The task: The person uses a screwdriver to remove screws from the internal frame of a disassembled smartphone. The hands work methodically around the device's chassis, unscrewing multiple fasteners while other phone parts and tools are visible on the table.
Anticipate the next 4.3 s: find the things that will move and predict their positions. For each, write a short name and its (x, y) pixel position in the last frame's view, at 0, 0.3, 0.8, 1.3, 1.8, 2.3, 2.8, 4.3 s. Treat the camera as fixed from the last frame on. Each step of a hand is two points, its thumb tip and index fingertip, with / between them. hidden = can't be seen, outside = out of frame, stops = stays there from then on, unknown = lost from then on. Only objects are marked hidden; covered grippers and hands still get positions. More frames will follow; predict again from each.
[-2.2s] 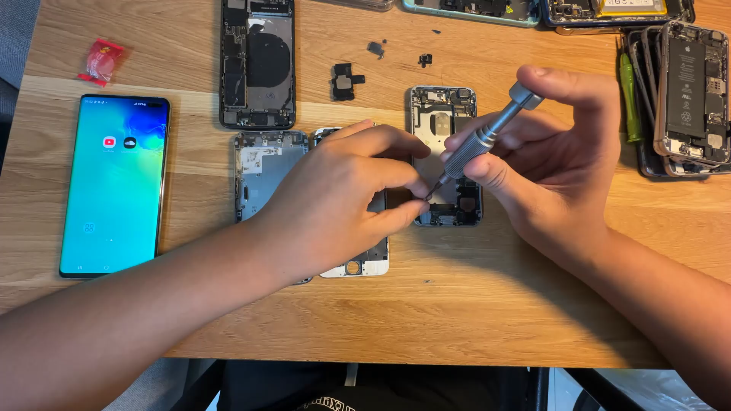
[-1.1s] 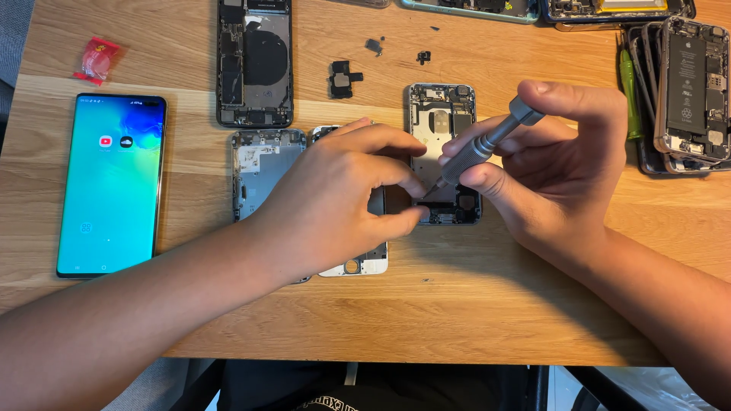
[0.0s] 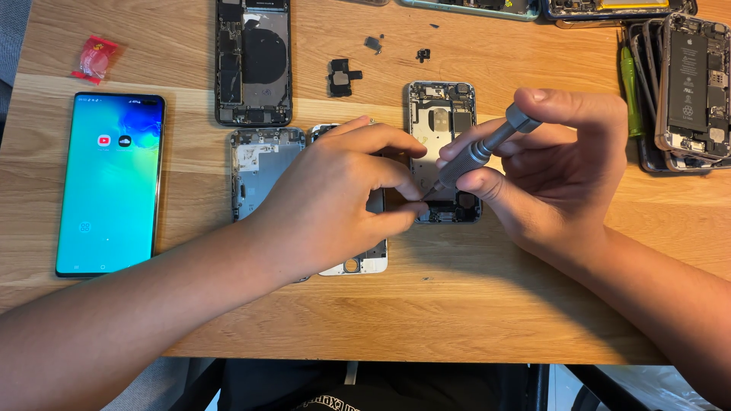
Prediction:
silver precision screwdriver: (480, 152) (488, 155) (490, 169) (545, 86) (531, 114) (524, 110) (520, 102) (523, 100)
left hand: (421, 213)/(417, 209) (411, 228)/(423, 200) (409, 220)/(417, 202) stops
right hand: (469, 185)/(530, 112) (477, 186)/(539, 112) (482, 200)/(538, 134) (527, 105)/(604, 38) (515, 145)/(580, 72) (509, 131)/(570, 66) (502, 124)/(565, 60) (505, 119)/(568, 54)

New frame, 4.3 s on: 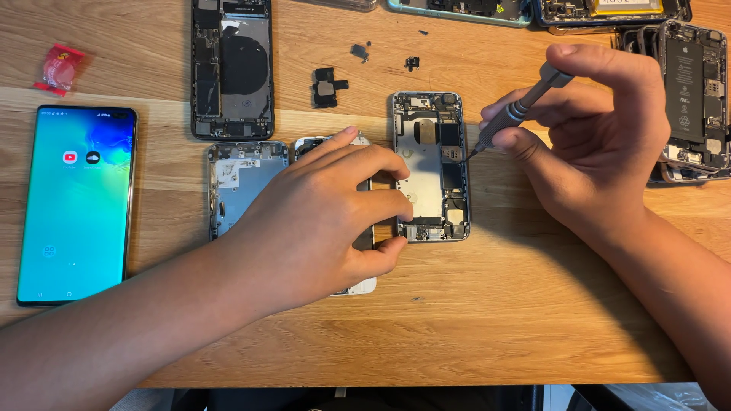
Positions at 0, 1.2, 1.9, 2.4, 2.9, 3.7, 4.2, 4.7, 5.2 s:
silver precision screwdriver: (515, 113) (509, 115) (501, 131) (502, 135) (504, 136) (491, 139) (476, 125) (495, 121) (485, 148)
open phone chassis with silver interior and logic board: (431, 167) (430, 166) (429, 168) (430, 168) (430, 168) (430, 170) (436, 184) stops
left hand: (399, 233)/(403, 220) (400, 234)/(401, 222) (398, 233)/(402, 223) (398, 233)/(407, 219) (398, 233)/(405, 222) (402, 239)/(407, 226) (406, 250)/(405, 238) (411, 249)/(408, 225) (419, 231)/(416, 225)
right hand: (496, 132)/(562, 66) (491, 138)/(554, 73) (501, 146)/(544, 100) (521, 155)/(547, 100) (491, 167)/(555, 106) (478, 161)/(521, 108) (460, 146)/(519, 87) (478, 155)/(548, 73) (475, 181)/(536, 88)

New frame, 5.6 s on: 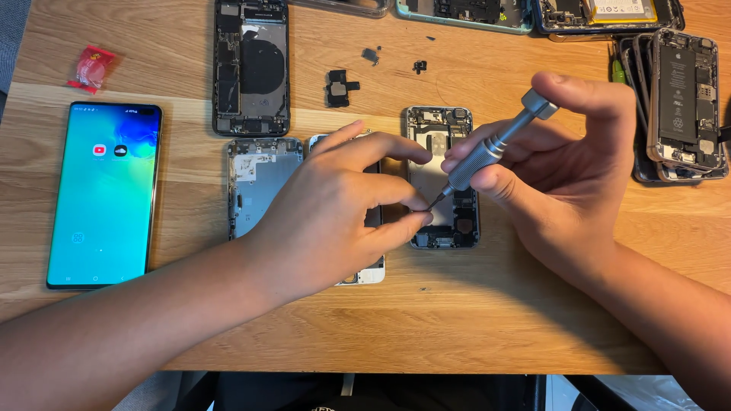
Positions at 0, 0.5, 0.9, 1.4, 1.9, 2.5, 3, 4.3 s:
silver precision screwdriver: (492, 148) (490, 154) (499, 148) (499, 176) (496, 186) (482, 195) (481, 194) (487, 207)
open phone chassis with silver interior and logic board: (441, 177) (441, 177) (441, 177) (443, 177) (440, 173) (433, 165) stops
left hand: (426, 219)/(423, 222) (430, 224)/(414, 223) (424, 231)/(433, 209) (413, 249)/(417, 226) (410, 243)/(415, 221) (401, 234)/(409, 214) (402, 233)/(405, 214) (400, 233)/(394, 213)
right hand: (478, 181)/(543, 98) (473, 188)/(542, 107) (487, 179)/(549, 99) (489, 208)/(552, 138) (487, 218)/(544, 141) (477, 231)/(512, 157) (478, 232)/(509, 156) (488, 232)/(490, 208)

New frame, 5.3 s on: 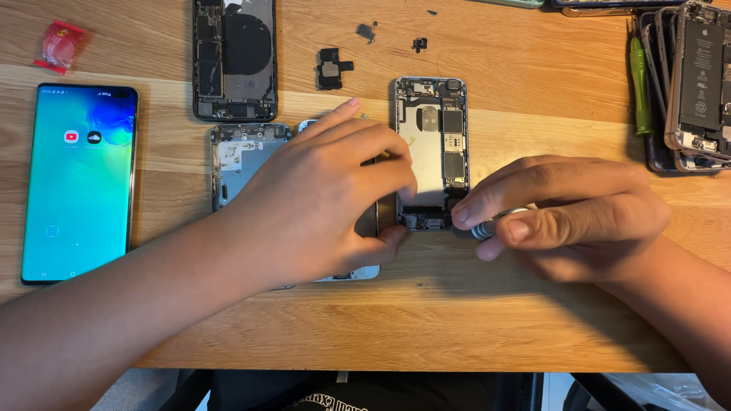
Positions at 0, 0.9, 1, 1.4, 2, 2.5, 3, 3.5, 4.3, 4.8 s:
silver precision screwdriver: (487, 228) (458, 168) (458, 164) (454, 160) (450, 159) (481, 144) (514, 99) (459, 140) (479, 147) (481, 148)
left hand: (400, 231)/(399, 203) (400, 233)/(410, 188) (400, 230)/(410, 188) (405, 233)/(418, 182) (403, 232)/(406, 183) (417, 210)/(416, 199) (413, 158)/(423, 149) (396, 165)/(397, 164) (411, 200)/(417, 189) (408, 200)/(416, 196)
right hand: (502, 236)/(504, 231) (456, 195)/(496, 127) (457, 193)/(497, 125) (451, 187)/(488, 120) (448, 186)/(492, 121) (472, 172)/(538, 96) (498, 120)/(578, 41) (450, 159)/(508, 104) (472, 178)/(547, 104) (470, 174)/(548, 105)

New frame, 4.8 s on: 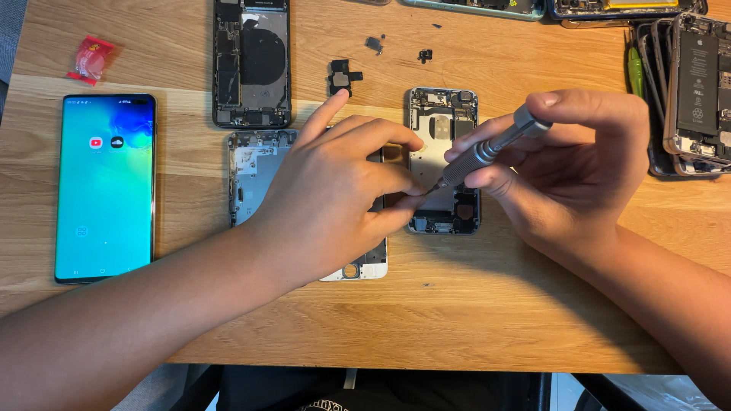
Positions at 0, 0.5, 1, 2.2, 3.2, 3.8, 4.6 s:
silver precision screwdriver: (483, 152) (481, 155) (489, 154) (494, 153) stops
left hand: (415, 202)/(422, 199) (419, 204)/(423, 198) (417, 200)/(412, 208) (426, 203)/(417, 207) (427, 208)/(422, 206) stops
right hand: (474, 177)/(546, 111) (473, 178)/(544, 114) (474, 176)/(556, 113) (481, 178)/(562, 112) (481, 175)/(565, 115) (487, 170)/(576, 115) (481, 174)/(570, 119)

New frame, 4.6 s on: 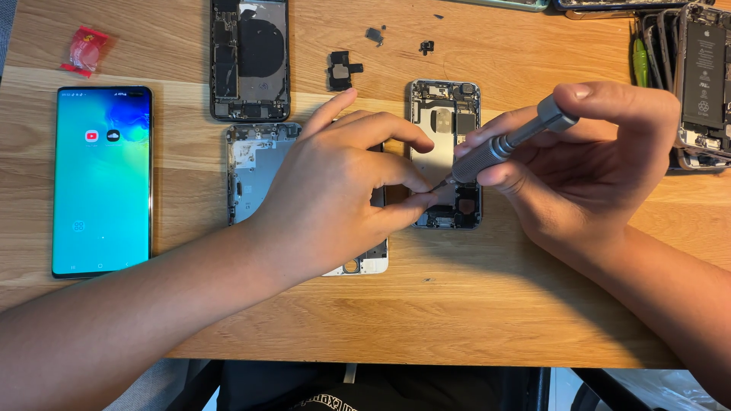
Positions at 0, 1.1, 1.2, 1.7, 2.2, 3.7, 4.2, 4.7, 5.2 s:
silver precision screwdriver: (501, 146) (496, 166) (506, 153) (537, 109) (513, 142) (557, 63) (566, 49) (553, 64) (548, 69)
open phone chassis with silver interior and logic board: (445, 154) (445, 154) (444, 153) (444, 152) (443, 149) (447, 146) (456, 178) (456, 185) (457, 185)
left hand: (435, 201)/(425, 200) (387, 190)/(414, 208) (391, 195)/(407, 209) (419, 225)/(413, 211) (415, 221)/(420, 186) (415, 220)/(439, 206) (421, 256)/(441, 235) (410, 265)/(439, 245) (411, 264)/(441, 246)
right hand: (485, 166)/(576, 110) (490, 194)/(549, 125) (498, 177)/(565, 110) (527, 125)/(599, 62) (503, 171)/(573, 96) (538, 82)/(622, 17) (547, 61)/outside (536, 76)/(611, 12) (527, 84)/(600, 18)

